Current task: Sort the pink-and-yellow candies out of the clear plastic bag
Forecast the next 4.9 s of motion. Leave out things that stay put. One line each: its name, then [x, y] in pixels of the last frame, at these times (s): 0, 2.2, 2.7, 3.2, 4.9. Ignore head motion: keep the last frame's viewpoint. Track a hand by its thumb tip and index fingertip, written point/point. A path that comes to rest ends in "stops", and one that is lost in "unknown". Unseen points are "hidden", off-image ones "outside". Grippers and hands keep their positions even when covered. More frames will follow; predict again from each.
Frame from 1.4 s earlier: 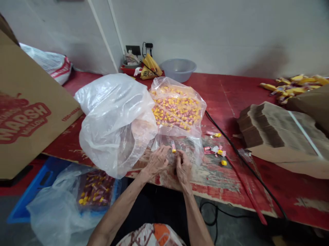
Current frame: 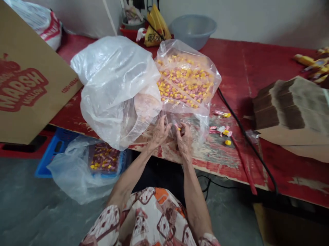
pink candy with yellow cap: [178, 128] [162, 135] [159, 137] [158, 141] hidden
left hand: [169, 124]/[167, 117] [165, 131]/[158, 132] [161, 133]/[158, 133] [161, 138]/[159, 136] [149, 124]/[146, 121]

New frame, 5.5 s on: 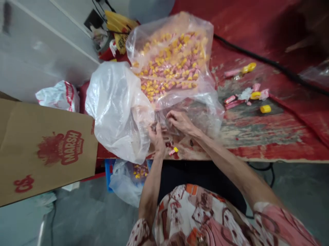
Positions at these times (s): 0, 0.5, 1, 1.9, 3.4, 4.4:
pink candy with yellow cap: [174, 150] hidden hidden [178, 146] [164, 144] [167, 142]
left hand: [158, 119]/[157, 121] [178, 166]/[178, 166] [158, 164]/[158, 163] [153, 158]/[154, 158] [166, 139]/[160, 141] [173, 140]/[169, 141]
right hand: [168, 120]/[166, 120] [182, 122]/[176, 123] unknown

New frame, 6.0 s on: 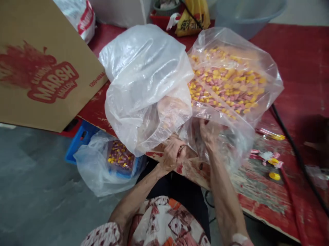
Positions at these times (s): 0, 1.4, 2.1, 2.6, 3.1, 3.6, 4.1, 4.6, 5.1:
pink candy with yellow cap: hidden [192, 127] [197, 127] [194, 129] [191, 133] [193, 132] [190, 138] [187, 145] [185, 152]
right hand: [196, 119]/[197, 118] [192, 128]/[188, 130] [197, 126]/[196, 123] [195, 128]/[192, 124] [196, 133]/[194, 121] [212, 128]/[207, 123] [207, 129]/[203, 125] stops

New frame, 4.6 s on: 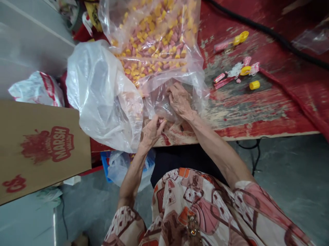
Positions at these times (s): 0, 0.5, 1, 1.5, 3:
pink candy with yellow cap: [160, 121] [161, 128] [163, 126] [163, 125] [164, 127]

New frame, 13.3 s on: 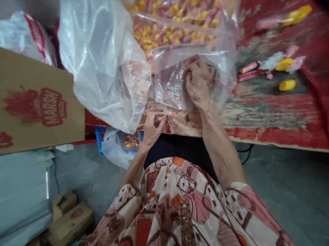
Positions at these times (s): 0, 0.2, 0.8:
right hand: [188, 74]/[185, 73] [190, 75]/[185, 75] [207, 94]/[209, 83]

